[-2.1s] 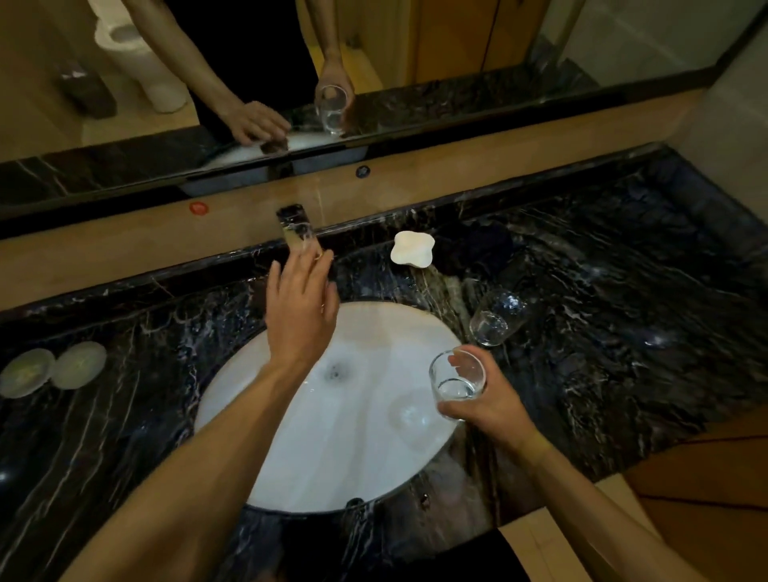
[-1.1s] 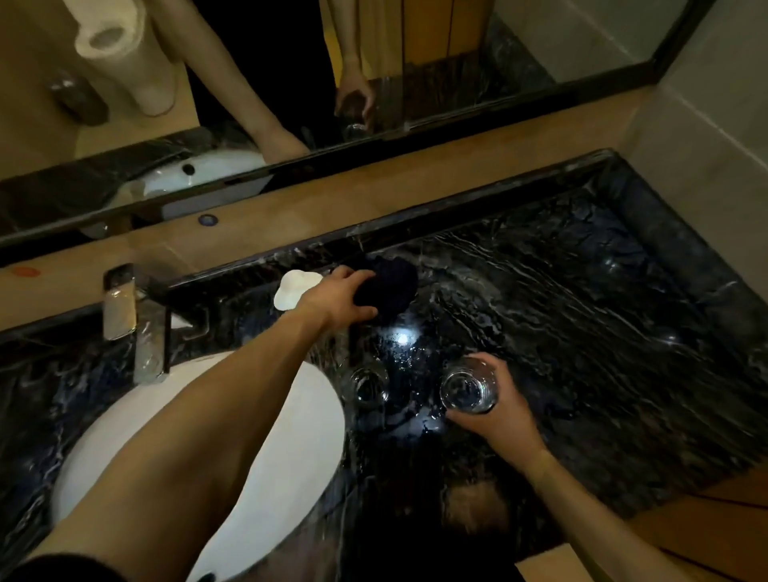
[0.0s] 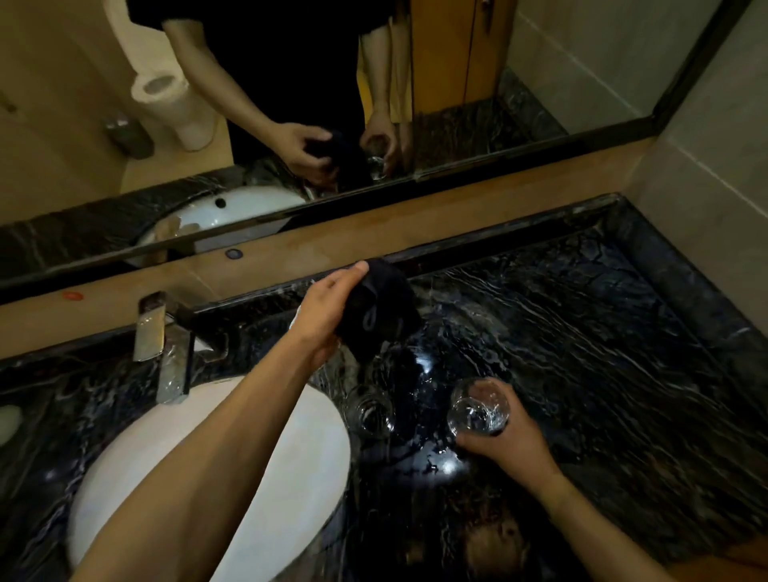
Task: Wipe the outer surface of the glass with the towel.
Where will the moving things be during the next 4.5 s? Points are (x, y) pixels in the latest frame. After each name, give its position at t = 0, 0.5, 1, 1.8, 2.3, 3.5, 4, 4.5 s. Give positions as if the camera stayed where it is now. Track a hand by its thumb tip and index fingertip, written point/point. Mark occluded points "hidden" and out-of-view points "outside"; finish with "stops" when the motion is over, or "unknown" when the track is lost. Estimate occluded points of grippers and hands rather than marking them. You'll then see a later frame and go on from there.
clear drinking glass: (478, 409) (473, 415) (453, 473) (442, 489) (440, 446) (444, 434) (431, 412) (451, 432)
dark navy towel: (378, 308) (347, 416) (404, 487) (412, 471) (436, 461) (431, 444) (421, 416) (434, 444)
left hand: (367, 266)/(378, 276) (351, 413)/(355, 364) (403, 498)/(402, 474) (438, 542)/(449, 502) (465, 500)/(458, 451) (450, 491)/(444, 453) (447, 464)/(442, 426) (441, 474)/(449, 462)
right hand: (455, 448)/(471, 389) (449, 456)/(467, 388) (428, 513)/(435, 424) (428, 546)/(404, 454) (448, 407)/(430, 421) (443, 390)/(428, 427) (453, 380)/(433, 380) (439, 390)/(428, 411)

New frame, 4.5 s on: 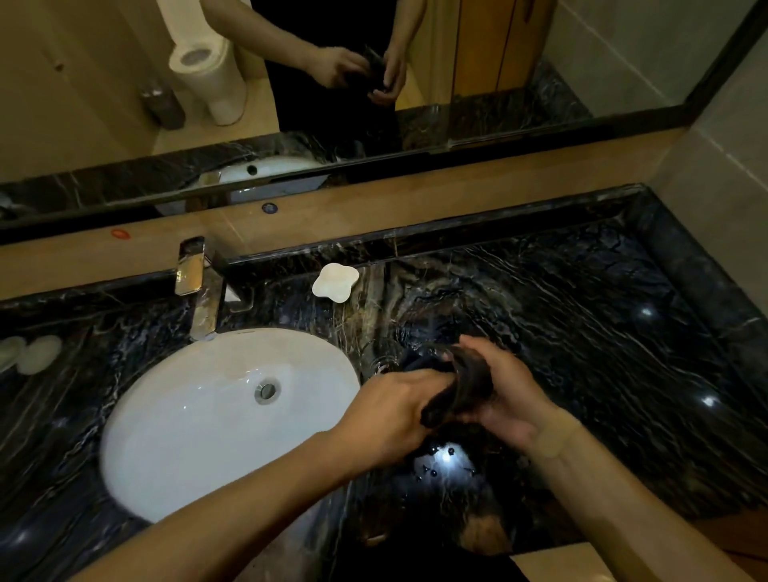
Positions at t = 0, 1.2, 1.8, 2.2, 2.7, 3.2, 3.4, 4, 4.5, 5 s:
clear drinking glass: (463, 376) (467, 401) (452, 355) (459, 391) (449, 354) (451, 358) (454, 357) (452, 373) (466, 429) (489, 359)
dark navy towel: (446, 384) (435, 400) (445, 365) (425, 396) (441, 360) (437, 360) (444, 361) (431, 377) (445, 428) (394, 315)
left hand: (452, 407)/(460, 396) (420, 423)/(448, 412) (470, 395)/(467, 380) (409, 415)/(436, 398) (464, 400)/(463, 383) (452, 399)/(453, 378) (460, 402)/(457, 386) (430, 408)/(427, 396) (421, 429)/(434, 433) (400, 335)/(404, 308)
right hand: (455, 338)/(444, 356) (451, 355)/(454, 401) (472, 318)/(453, 327) (444, 332)/(422, 354) (473, 318)/(449, 335) (471, 317)/(448, 319) (467, 319)/(456, 330) (434, 411)/(430, 338) (482, 478)/(421, 401) (477, 373)/(460, 334)

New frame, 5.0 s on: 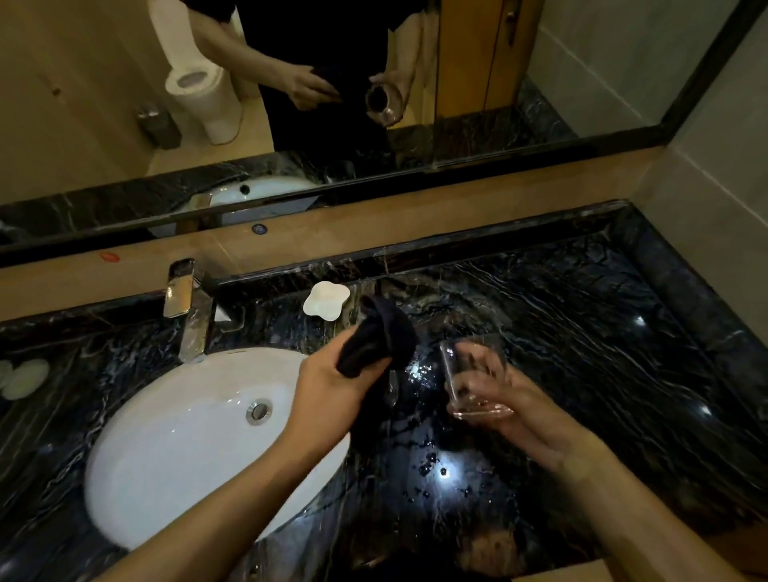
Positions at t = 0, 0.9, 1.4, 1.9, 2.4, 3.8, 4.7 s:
clear drinking glass: (475, 379) (447, 373) (454, 357) (438, 364) (455, 363) (452, 350) (460, 352)
dark navy towel: (379, 337) (404, 348) (412, 338) (397, 338) (415, 349) (413, 341) (417, 334)
left hand: (386, 357)/(389, 330) (413, 350)/(403, 327) (429, 349)/(418, 315) (398, 341)/(391, 317) (428, 352)/(417, 323) (429, 337)/(419, 312) (433, 332)/(426, 302)
right hand: (463, 394)/(447, 353) (436, 357)/(443, 334) (437, 338)/(443, 326) (464, 330)/(439, 318) (436, 333)/(447, 325) (457, 325)/(464, 305) (431, 326)/(440, 317)

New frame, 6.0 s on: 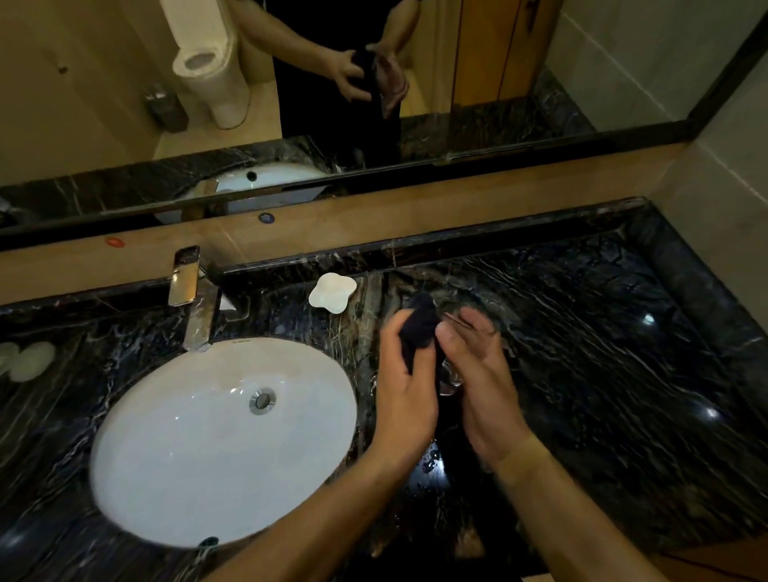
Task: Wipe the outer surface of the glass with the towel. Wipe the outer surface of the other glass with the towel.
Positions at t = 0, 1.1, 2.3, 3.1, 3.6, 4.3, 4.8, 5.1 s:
clear drinking glass: (462, 350) (471, 340) (508, 350) (500, 353) stops
clear drinking glass: hidden (380, 381) (380, 381) (380, 381) (377, 375) (411, 394) (404, 390) (404, 381)
dark navy towel: (419, 326) (423, 413) (373, 462) (333, 464) (314, 464) (376, 384) (403, 405) (388, 392)
left hand: (428, 324)/(428, 304) (410, 373)/(441, 372) (364, 433)/(379, 442) (323, 442)/(337, 430) (298, 439)/(311, 426) (391, 410)/(393, 377) (419, 447)/(413, 408) (408, 431)/(414, 402)
right hand: (437, 331)/(450, 310) (429, 370)/(468, 295) (478, 362)/(513, 326) (381, 432)/(410, 362) (363, 403)/(383, 356) (397, 434)/(400, 355) (407, 444)/(389, 358) (398, 425)/(390, 348)

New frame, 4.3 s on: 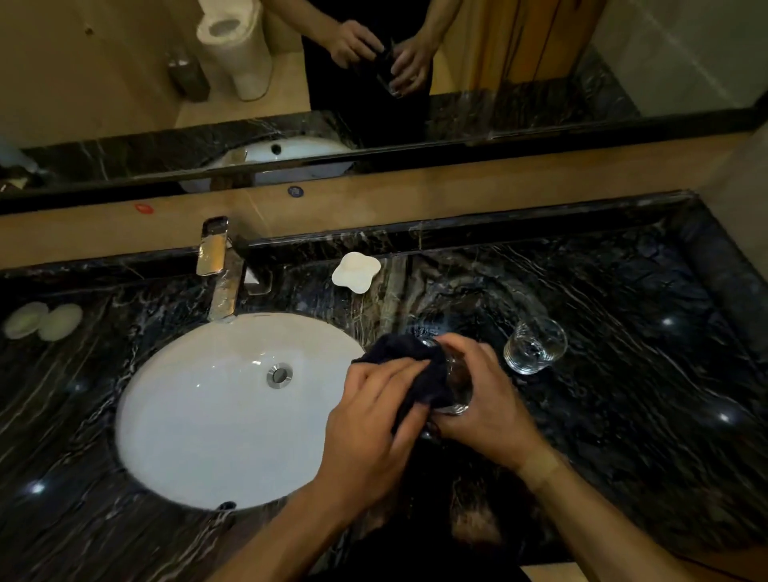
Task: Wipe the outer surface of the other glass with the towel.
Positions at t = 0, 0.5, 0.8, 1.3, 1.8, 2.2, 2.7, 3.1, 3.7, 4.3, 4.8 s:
clear drinking glass: (446, 378) (441, 374) (441, 365) (434, 343) (435, 353) (436, 330) (452, 374) (435, 328) (448, 361) (437, 343) (429, 342)
dark navy towel: (408, 366) (434, 389) (421, 374) (426, 352) (421, 356) (433, 340) (444, 384) (431, 333) (436, 369) (428, 348) (420, 343)
left hand: (423, 393)/(425, 360) (449, 432)/(444, 392) (439, 415)/(447, 387) (448, 382)/(453, 358) (404, 386)/(428, 365) (452, 366)/(453, 339) (406, 399)/(436, 394) (446, 359)/(450, 318) (424, 407)/(439, 379) (428, 376)/(436, 361) (427, 376)/(435, 345)
right hand: (424, 417)/(432, 338) (436, 428)/(422, 340) (428, 408)/(422, 331) (455, 302)/(430, 320) (446, 299)/(405, 334) (453, 293)/(433, 306) (430, 324)/(441, 373) (460, 297)/(441, 301) (433, 311)/(435, 368) (439, 304)/(437, 342) (438, 307)/(425, 315)

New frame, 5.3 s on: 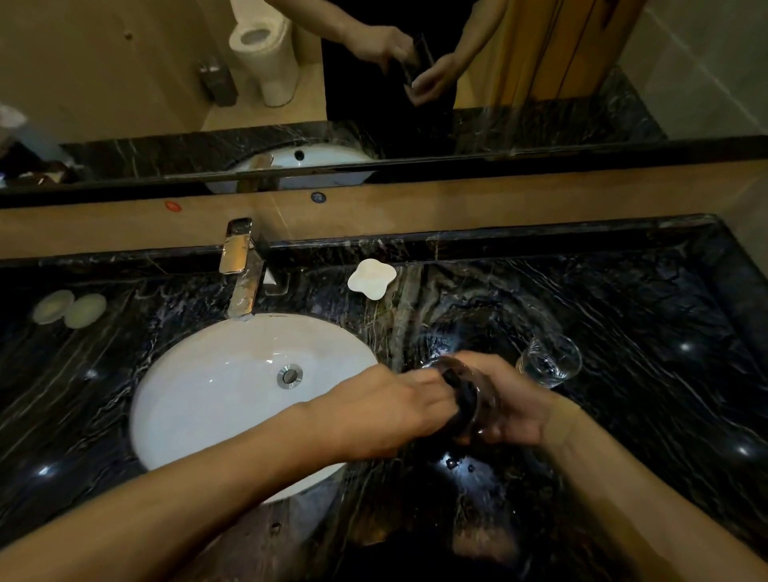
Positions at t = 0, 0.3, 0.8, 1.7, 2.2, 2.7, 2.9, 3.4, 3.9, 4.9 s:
clear drinking glass: (466, 396) (452, 360) (470, 387) (456, 405) (509, 337) (481, 308) (479, 318) (474, 334) (482, 338) (475, 338)
dark navy towel: (454, 402) (444, 360) (443, 395) (442, 410) (362, 328) (431, 319) (423, 317) (418, 312) (436, 321) (436, 320)
left hand: (412, 413)/(443, 413) (452, 394)/(462, 363) (433, 418)/(457, 406) (437, 451)/(447, 419) (377, 336)/(377, 306) (475, 349)/(442, 302) (444, 336)/(445, 314) (421, 303)/(438, 299) (465, 333)/(440, 296) (427, 312)/(439, 303)
right hand: (438, 359)/(426, 393) (464, 326)/(449, 336) (446, 339)/(424, 390) (475, 462)/(414, 381) (519, 331)/(469, 311) (451, 312)/(476, 279) (446, 311)/(468, 287) (484, 305)/(460, 291) (466, 302)/(472, 294) (456, 293)/(471, 295)

